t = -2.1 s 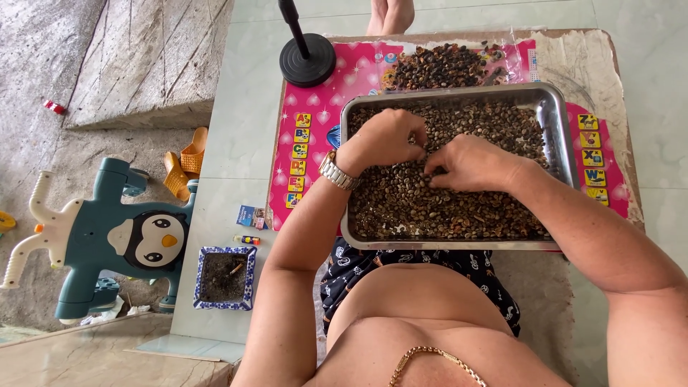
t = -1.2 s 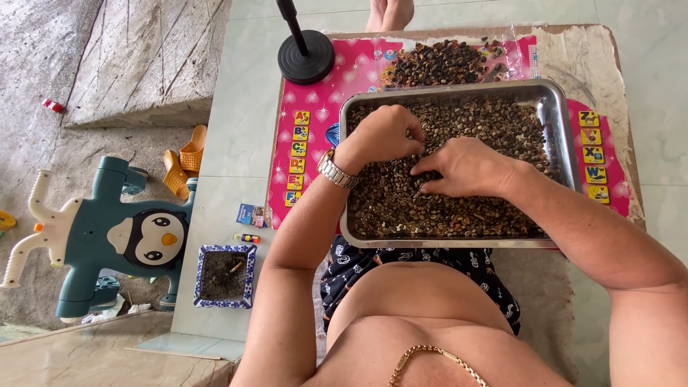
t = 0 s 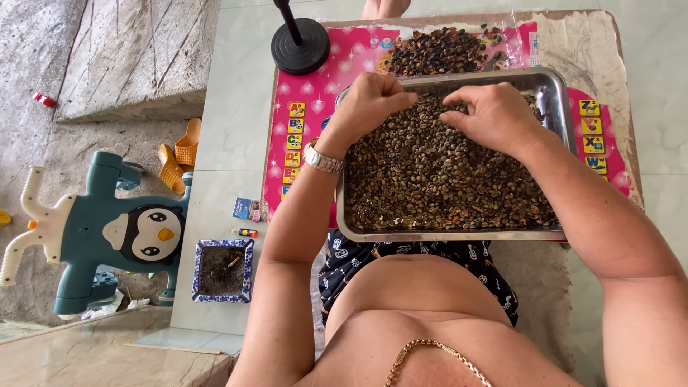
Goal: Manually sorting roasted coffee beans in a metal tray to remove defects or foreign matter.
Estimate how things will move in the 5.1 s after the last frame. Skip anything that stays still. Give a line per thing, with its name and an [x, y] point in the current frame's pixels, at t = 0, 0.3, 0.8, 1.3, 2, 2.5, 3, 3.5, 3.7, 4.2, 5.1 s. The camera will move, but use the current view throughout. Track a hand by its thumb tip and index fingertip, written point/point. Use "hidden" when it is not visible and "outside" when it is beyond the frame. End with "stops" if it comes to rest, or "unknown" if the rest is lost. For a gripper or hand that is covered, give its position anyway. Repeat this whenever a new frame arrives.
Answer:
left hand: [407, 92]/[398, 106] [382, 118]/[388, 117] [394, 123]/[392, 125] [415, 111]/[410, 122] [415, 30]/[409, 40] [402, 80]/[407, 76] [404, 170]/[404, 168] [414, 103]/[422, 110] [411, 109]/[417, 117] [421, 144]/[422, 141] [428, 139]/[431, 139]
right hand: [444, 113]/[449, 109] [446, 135]/[446, 139] [454, 123]/[460, 119] [430, 142]/[442, 144] [480, 59]/[469, 74] [481, 1]/[468, 3] [474, 178]/[473, 167] [433, 126]/[433, 124] [448, 117]/[437, 116] [434, 146]/[434, 144] [440, 138]/[436, 142]

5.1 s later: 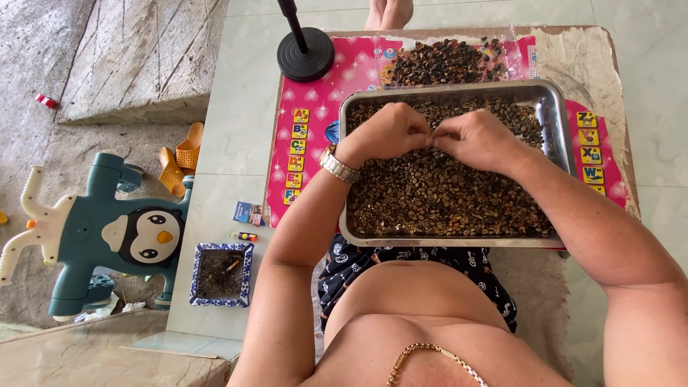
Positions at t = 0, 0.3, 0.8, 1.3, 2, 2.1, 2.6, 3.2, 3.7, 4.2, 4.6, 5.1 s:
left hand: [427, 143]/[430, 143] [416, 106]/[417, 120] [415, 156]/[419, 153] [420, 137]/[419, 136] [415, 138]/[417, 134] [411, 144]/[413, 141] [421, 111]/[415, 128] [414, 154]/[417, 151] [415, 93]/[414, 112] [419, 158]/[423, 155] [414, 154]/[415, 155] [418, 160]/[419, 158]
right hand: [438, 142]/[435, 146] [460, 112]/[452, 113] [429, 160]/[431, 155] [433, 159]/[433, 157] [433, 159]/[436, 157] [432, 158]/[435, 152] [430, 153]/[437, 154] [435, 141]/[438, 138] [438, 140]/[441, 140] [439, 116]/[446, 134] [436, 153]/[435, 150] [450, 118]/[448, 123]

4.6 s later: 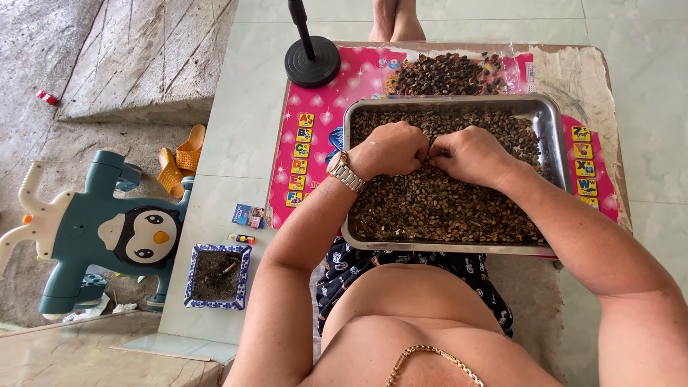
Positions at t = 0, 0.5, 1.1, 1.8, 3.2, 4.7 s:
left hand: [415, 161]/[416, 162] [419, 168]/[419, 165] [417, 140]/[414, 139] [427, 135]/[426, 140] [416, 176]/[416, 174] [428, 155]/[429, 155]
right hand: [436, 162]/[435, 159] [452, 128]/[449, 132] [434, 168]/[433, 164] [458, 115]/[463, 130] [444, 132]/[449, 139] [430, 163]/[432, 165]

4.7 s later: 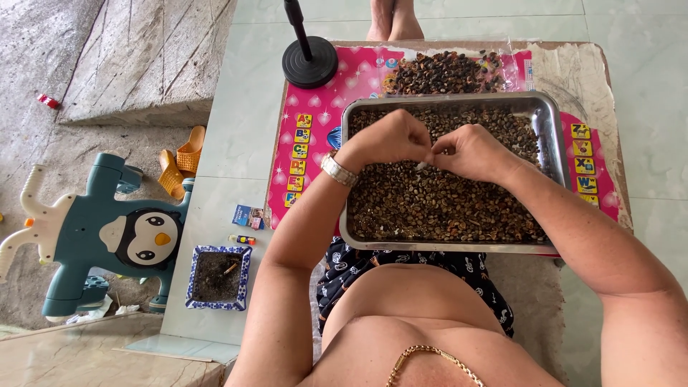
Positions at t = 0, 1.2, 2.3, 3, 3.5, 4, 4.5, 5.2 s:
left hand: [428, 154]/[429, 154] [422, 154]/[422, 155] [410, 157]/[409, 153] [422, 166]/[423, 158] [412, 146]/[407, 149] [419, 106]/[421, 119] [427, 123]/[421, 141] [415, 153]/[419, 152]
right hand: [430, 161]/[431, 163] [472, 117]/[466, 125] [437, 161]/[437, 157] [445, 122]/[463, 143] [429, 152]/[433, 147] [440, 134]/[444, 143] [457, 111]/[466, 130] [441, 154]/[438, 152]

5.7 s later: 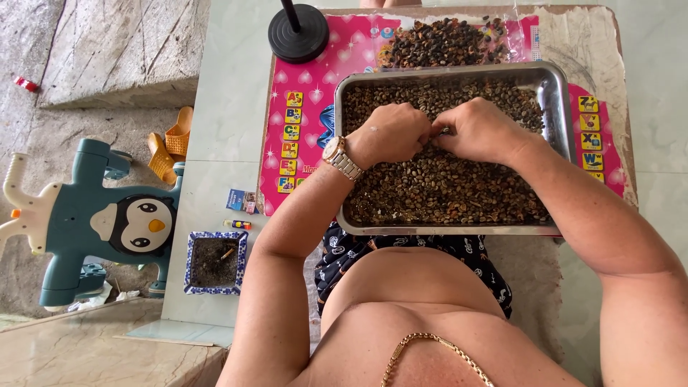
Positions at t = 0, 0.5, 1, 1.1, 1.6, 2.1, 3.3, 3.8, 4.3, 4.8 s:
loose brown coffee beans: [443, 160] [443, 160] [443, 160] [443, 160] [443, 160] [450, 163] [452, 160] [455, 154] [459, 150] [454, 147]
left hand: [416, 144]/[416, 145] [414, 106]/[420, 112] [418, 50]/[409, 79] [418, 2]/[417, 39] [398, 110]/[399, 115] [426, 144]/[433, 140] [380, 187]/[374, 181] [411, 204]/[405, 213] [448, 165]/[454, 161] [427, 200]/[437, 192]
right hand: [436, 140]/[436, 140] [431, 146]/[429, 145] [465, 60]/[452, 83] [475, 16]/[454, 41] [490, 116]/[487, 105] [445, 140]/[439, 127] [490, 149]/[485, 140] [485, 206]/[475, 207] [479, 155]/[460, 147] [472, 185]/[458, 184]

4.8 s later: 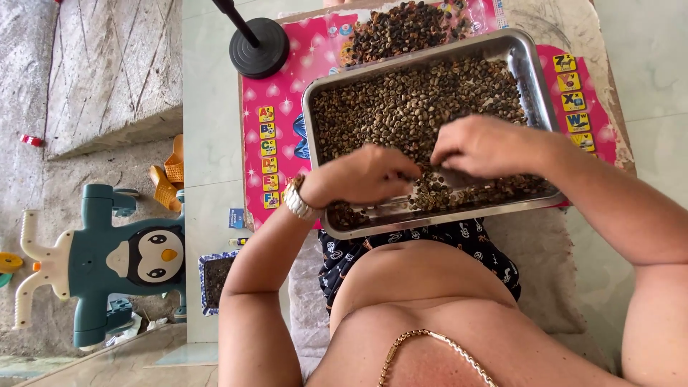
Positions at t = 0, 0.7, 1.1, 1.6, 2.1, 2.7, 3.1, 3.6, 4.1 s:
left hand: [403, 193]/[414, 182] [391, 139]/[401, 136] [419, 134]/[422, 131] [426, 121]/[418, 124] [380, 108]/[383, 102] [428, 104]/[432, 95] [394, 113]/[394, 111] [370, 106]/[371, 102] [366, 106]/[368, 99]
right hand: [450, 167]/[437, 168] [450, 121]/[442, 104] [463, 126]/[460, 125] [484, 76]/[477, 73] [463, 82]/[464, 85] [465, 97]/[472, 93] [459, 76]/[467, 93] [465, 55]/[470, 75] [474, 95]/[479, 89]

